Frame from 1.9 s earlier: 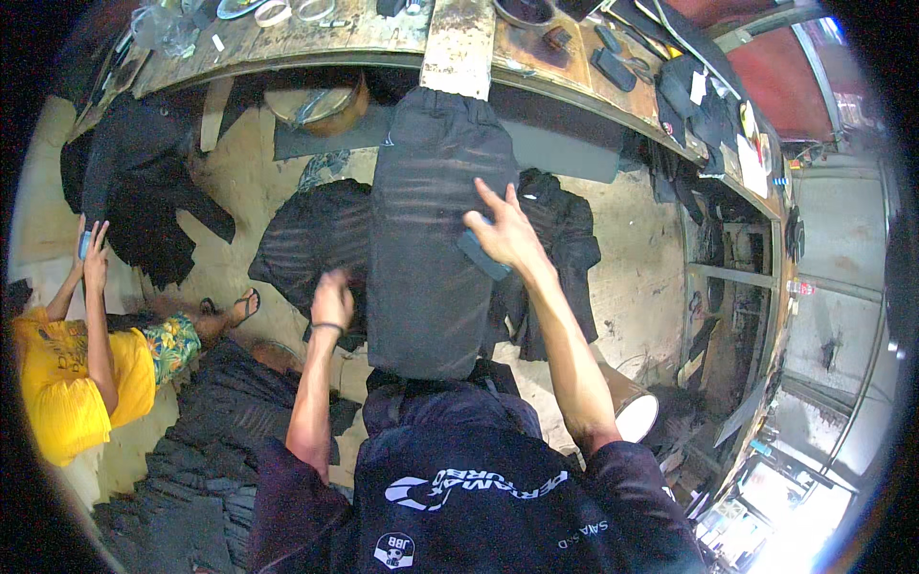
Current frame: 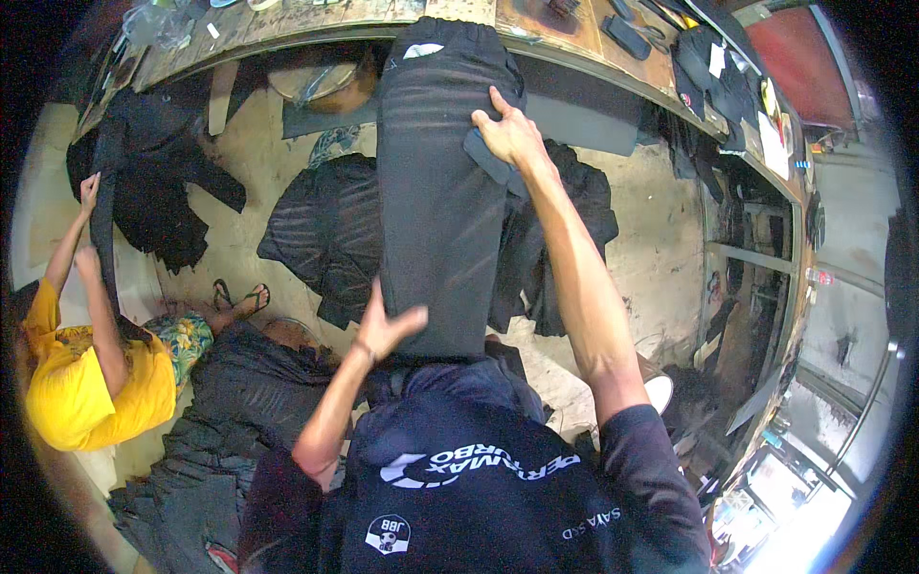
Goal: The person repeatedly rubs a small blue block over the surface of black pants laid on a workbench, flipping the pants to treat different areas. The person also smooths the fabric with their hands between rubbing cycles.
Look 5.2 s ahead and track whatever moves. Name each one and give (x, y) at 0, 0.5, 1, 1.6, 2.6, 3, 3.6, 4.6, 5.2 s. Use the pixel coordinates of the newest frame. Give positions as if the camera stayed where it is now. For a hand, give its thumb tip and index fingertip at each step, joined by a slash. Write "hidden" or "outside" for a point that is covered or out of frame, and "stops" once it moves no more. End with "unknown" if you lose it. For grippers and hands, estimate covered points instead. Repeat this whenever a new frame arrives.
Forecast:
small blue block: (488, 158) (500, 177) (423, 201) (422, 324) (438, 242) (442, 292) (453, 251) (443, 225) (411, 301)
black pants: (442, 201) (445, 191) (451, 161) (454, 171) (454, 160) (447, 164) (448, 177) (447, 181) (454, 183)
left hand: (432, 300)/(393, 265) (417, 120)/(373, 88) (478, 74)/(403, 27) (479, 70)/(412, 48) (463, 59)/(432, 47) (453, 52)/(426, 48) (455, 53)/(401, 30) (469, 46)/(404, 12) (472, 42)/(410, 3)
right hand: (473, 116)/(497, 90) (487, 138)/(500, 105) (418, 204)/(435, 163) (417, 321)/(408, 285) (443, 243)/(433, 216) (441, 289)/(432, 261) (445, 245)/(452, 219) (433, 299)/(437, 277) (408, 299)/(406, 268)

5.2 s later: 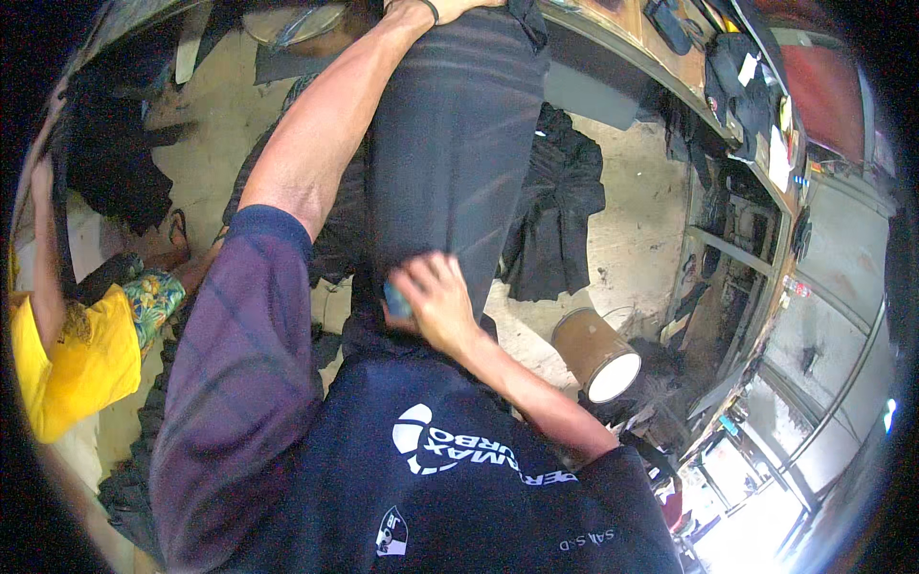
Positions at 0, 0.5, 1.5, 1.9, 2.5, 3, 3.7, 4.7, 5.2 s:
small blue block: (398, 297) (415, 302) (475, 376) (410, 285) (415, 243) (446, 354) (470, 364) (489, 346) (499, 336)
black pants: (452, 158) (435, 158) (419, 182) (444, 162) (457, 161) (429, 156) (416, 172) (425, 192) (417, 280)
left hand: outside outside (460, 119)/(401, 45) (503, 49)/outside (507, 45)/outside (413, 2)/(370, 11) (381, 43)/(356, 46) (396, 181)/(357, 132) (390, 298)/(380, 271)
right hand: (393, 294)/(393, 260) (401, 321)/(415, 296) (470, 363)/(497, 338) (399, 295)/(415, 257) (402, 289)/(409, 247) (449, 346)/(451, 326) (459, 368)/(472, 353) (554, 217)/(555, 210) (483, 292)/(484, 296)

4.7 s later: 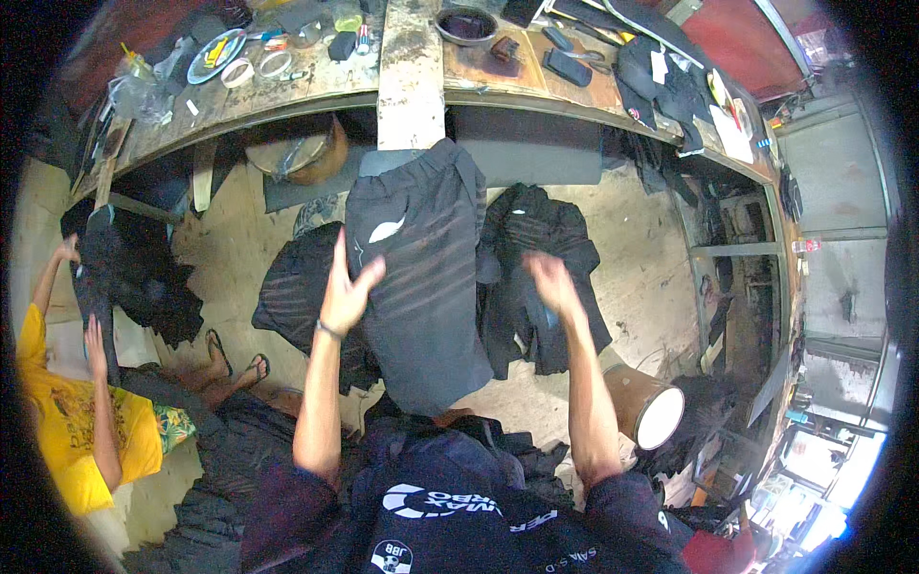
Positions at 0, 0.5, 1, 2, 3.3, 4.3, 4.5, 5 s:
small blue block: (498, 397) (505, 384) (566, 467) (523, 368) (526, 383) hidden hidden (475, 266)
black pants: (421, 280) (431, 360) (565, 400) (547, 275) stops
black pants: (299, 294) (299, 294) (299, 294) (299, 294) (299, 294) (404, 396) (424, 397) (420, 292)
left hand: (378, 256)/(346, 228) (393, 358)/(385, 341) (566, 416)/(561, 394) unknown
right hand: (525, 266)/(529, 262) (477, 344)/(484, 352) (597, 437)/(582, 440) (533, 335)/(549, 329) (526, 344)/(533, 342) (458, 431)/(448, 404) (473, 423)/(466, 405) (453, 215)/(469, 195)

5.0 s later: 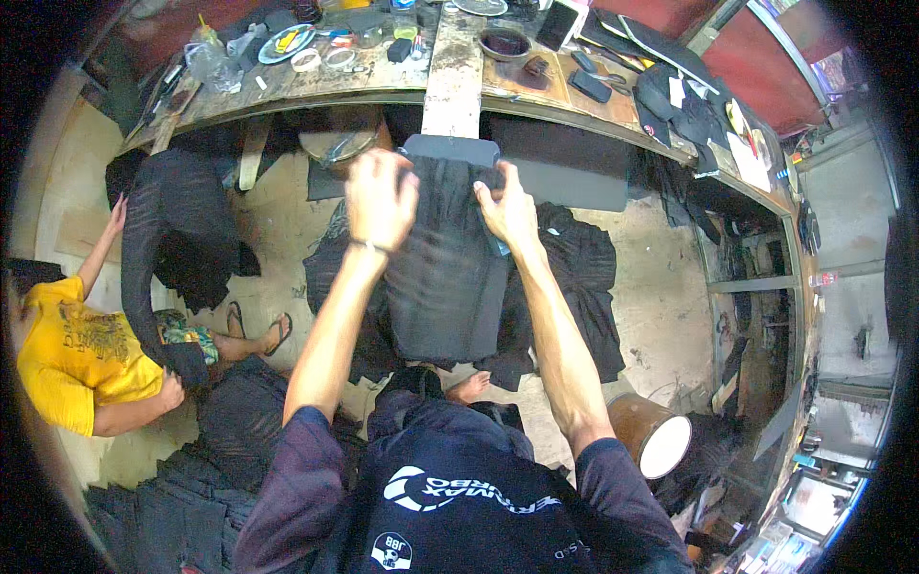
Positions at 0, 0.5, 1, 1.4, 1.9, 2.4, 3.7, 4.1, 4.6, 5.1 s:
small blue block: (498, 244) (499, 266) (529, 336) (522, 318) (513, 298) (502, 281) (535, 246) (531, 195) (434, 209) (417, 255)
black pants: (445, 265) (453, 235) (450, 239) (450, 226) (449, 234) (446, 235) (448, 238) (452, 216) (456, 200) (458, 207)
left hand: (421, 192)/(407, 183) (494, 134)/(482, 115) (435, 376)/(427, 353) (461, 291)/(449, 262) (476, 195)/(469, 148) (457, 203)/(430, 179) (457, 185)/(450, 143) (476, 135)/(465, 89) (489, 126)/(467, 105) (490, 126)/(470, 103)
right hand: (483, 193)/(499, 181) (465, 218)/(501, 187) (484, 297)/(494, 249) (499, 302)/(507, 265) (480, 241)/(508, 234) (480, 226)/(501, 228) (495, 204)/(514, 226) (497, 154)/(520, 175) (415, 235)/(425, 193) (415, 259)/(415, 231)

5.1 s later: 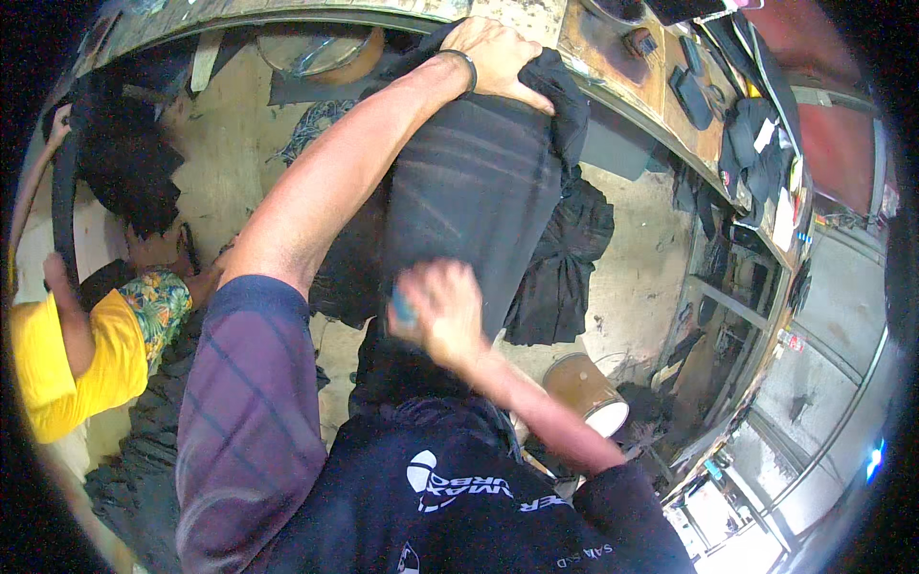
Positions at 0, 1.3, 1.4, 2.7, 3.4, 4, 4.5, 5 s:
small blue block: (404, 307) (463, 199) (483, 154) (541, 365) (474, 392) (485, 403) (528, 411) (597, 215)
black pants: (467, 215) (456, 226) (455, 231) (438, 368) (424, 392) (424, 394) (428, 359) (480, 236)
left hand: (546, 115)/(522, 57) (548, 101)/(512, 50) (546, 99)/(511, 47) (363, 319)/(355, 308) (425, 365)/(426, 348) (457, 345)/(449, 340) (340, 345)/(332, 370) (508, 60)/(499, 4)
right hand: (400, 305)/(405, 276) (436, 329)/(434, 308) (441, 307)/(442, 283) (526, 364)/(534, 345) (459, 401)/(465, 376) (470, 409)/(471, 389) (516, 378)/(516, 359) (634, 172)/(628, 152)

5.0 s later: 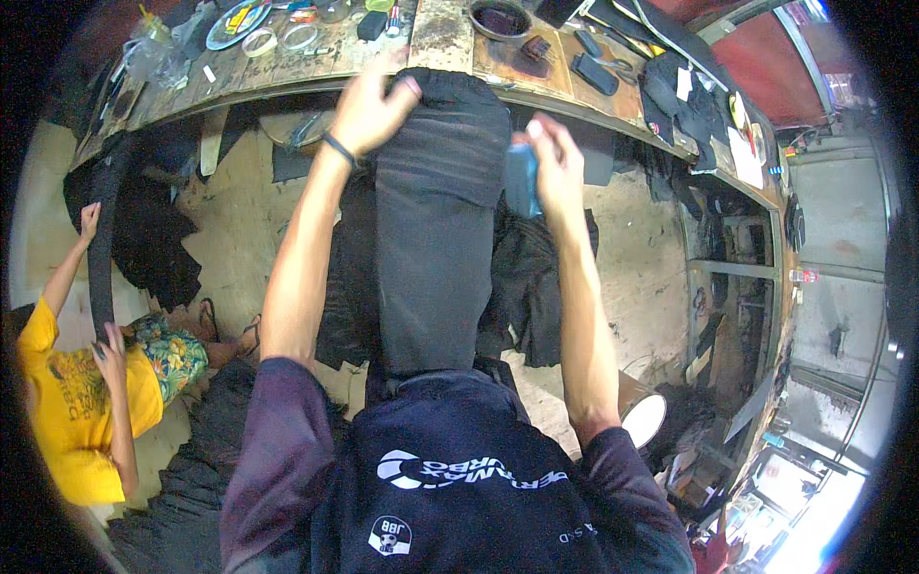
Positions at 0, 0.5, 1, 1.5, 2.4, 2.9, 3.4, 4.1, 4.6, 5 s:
small blue block: (523, 179) (412, 292) (416, 348) (419, 346) (433, 306) (424, 195) (416, 312) (430, 288) (424, 364) (426, 167)
black pants: (435, 222) (441, 196) (442, 204) (438, 196) (439, 198) (432, 204) (436, 202) (436, 239) (434, 247) (432, 229)
left hand: (416, 87)/(403, 53) (484, 132)/(475, 78) (486, 119)/(457, 86) (478, 113)/(453, 52) (472, 111)/(446, 53) (477, 110)/(453, 56) (478, 114)/(458, 64) (467, 176)/(463, 119) (469, 172)/(465, 115) (476, 133)/(483, 81)
right hand: (533, 132)/(532, 125) (401, 302)/(407, 270) (416, 341)/(406, 323) (423, 360)/(419, 329) (439, 296)/(426, 272) (417, 237)/(424, 215) (416, 310)/(409, 284) (416, 309)/(426, 272) (412, 368)/(423, 340) (410, 202)/(432, 176)

